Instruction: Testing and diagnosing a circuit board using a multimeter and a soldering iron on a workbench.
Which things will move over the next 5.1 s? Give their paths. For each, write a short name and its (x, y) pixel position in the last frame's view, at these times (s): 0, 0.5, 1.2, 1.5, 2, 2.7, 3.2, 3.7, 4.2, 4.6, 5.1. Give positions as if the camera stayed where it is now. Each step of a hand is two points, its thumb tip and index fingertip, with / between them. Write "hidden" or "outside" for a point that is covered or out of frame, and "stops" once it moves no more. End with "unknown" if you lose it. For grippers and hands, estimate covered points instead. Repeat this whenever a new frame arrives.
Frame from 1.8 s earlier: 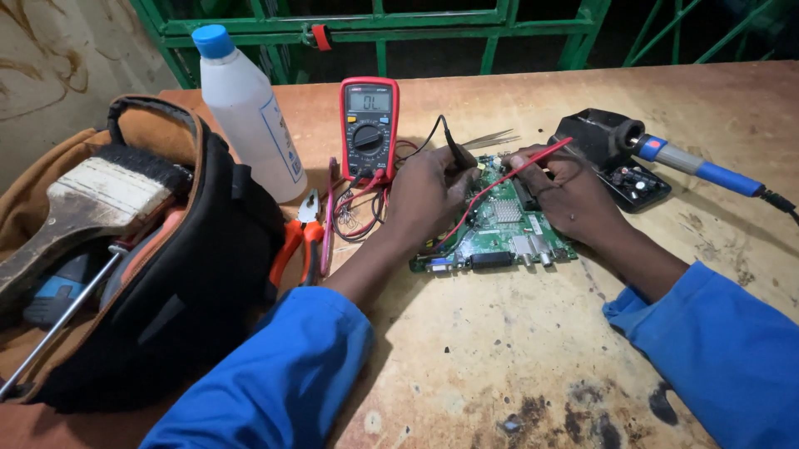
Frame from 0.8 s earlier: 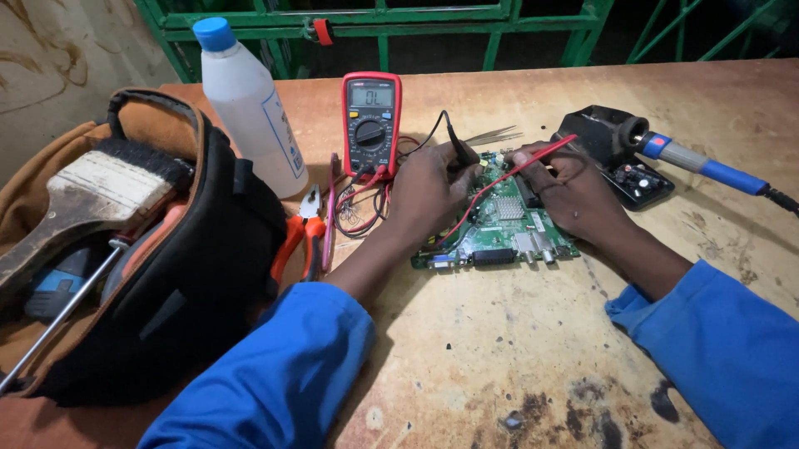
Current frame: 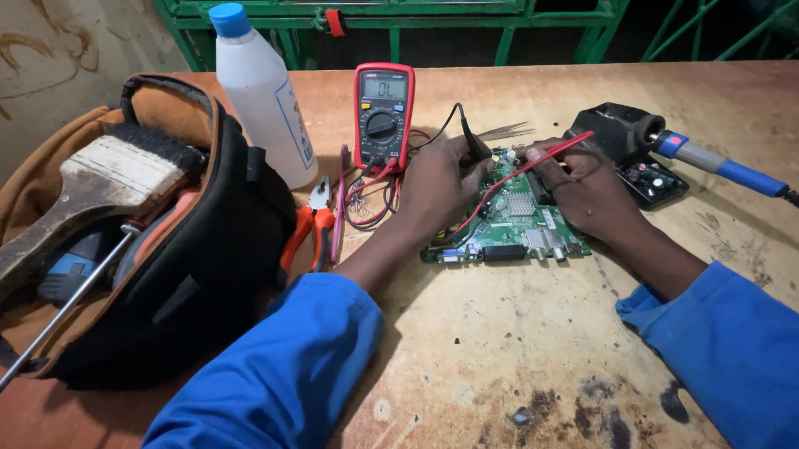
left hand: (488, 168)/(490, 158) (487, 168)/(491, 158) (487, 166)/(489, 155) (487, 167)/(489, 157) (487, 165)/(490, 158) (488, 166)/(491, 156) (488, 166)/(490, 156) (488, 167)/(489, 157) (489, 168)/(490, 159) (488, 168)/(491, 158) (500, 157)/(493, 155)

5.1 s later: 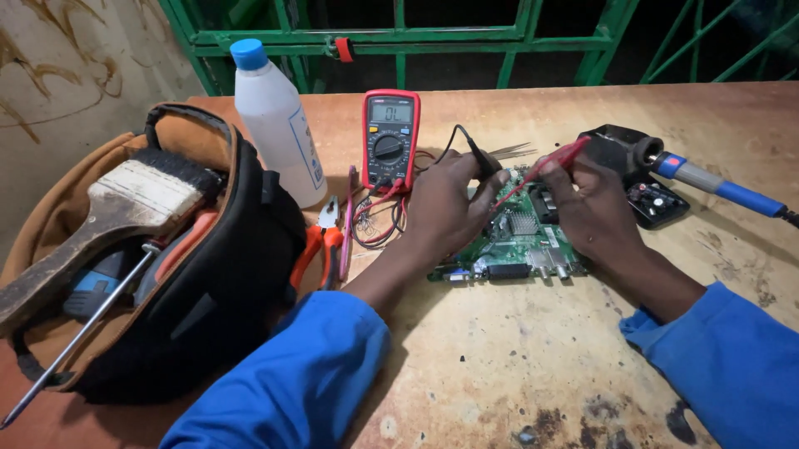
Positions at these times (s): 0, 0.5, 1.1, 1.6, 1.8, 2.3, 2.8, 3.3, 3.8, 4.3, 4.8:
green circuit board: (509, 232) (509, 232) (501, 234) (518, 241) (519, 244) stops
black multimeter probe: (482, 162) (479, 167) (428, 144) (455, 184) (458, 187) (425, 223) stops
red multimeter probe: (558, 158) (522, 182) (441, 201) (438, 235) (438, 238) (440, 250) stops
bundle of silver solder wire: (365, 220) (365, 220) (365, 220) (365, 220) (365, 220) hidden hidden hidden (453, 189) (525, 159) (503, 215)
left hand: (501, 178)/(495, 176) (518, 166)/(521, 160) (447, 152)/(437, 179) (462, 192)/(444, 187) (459, 198)/(448, 181) (370, 220)/(362, 191) (376, 206)/(355, 186) (360, 175)/(359, 160) (433, 183)/(445, 161) (508, 183)/(508, 135) (486, 186)/(500, 166)
right hand: (533, 159)/(528, 172) (501, 202)/(514, 206) (516, 238)/(501, 217) (549, 235)/(522, 227) (550, 234)/(526, 228) (541, 231)/(519, 227) (561, 198)/(541, 188) (554, 199)/(538, 198) (544, 186)/(526, 180) (510, 229)/(499, 209) (530, 176)/(529, 197)

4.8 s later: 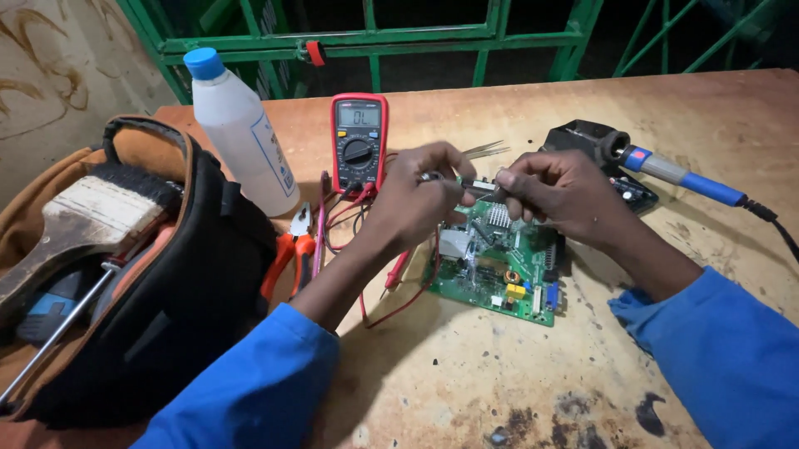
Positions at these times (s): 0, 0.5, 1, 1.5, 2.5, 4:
bundle of silver solder wire: (474, 218) (488, 219) (475, 217) (466, 250) hidden (479, 240)
blue and grey soldering iron: (665, 170) (665, 170) (665, 170) (665, 170) (662, 169) (722, 152)
left hand: (456, 189)/(469, 169) (468, 210)/(485, 195) (478, 203)/(465, 190) (476, 186)/(459, 204) (535, 259)/(498, 251) (603, 182)/(612, 184)
right hand: (500, 178)/(501, 198) (500, 184)/(505, 213) (531, 150)/(526, 181) (682, 168)/(630, 202) (681, 163)/(656, 175) (765, 134)/(708, 145)

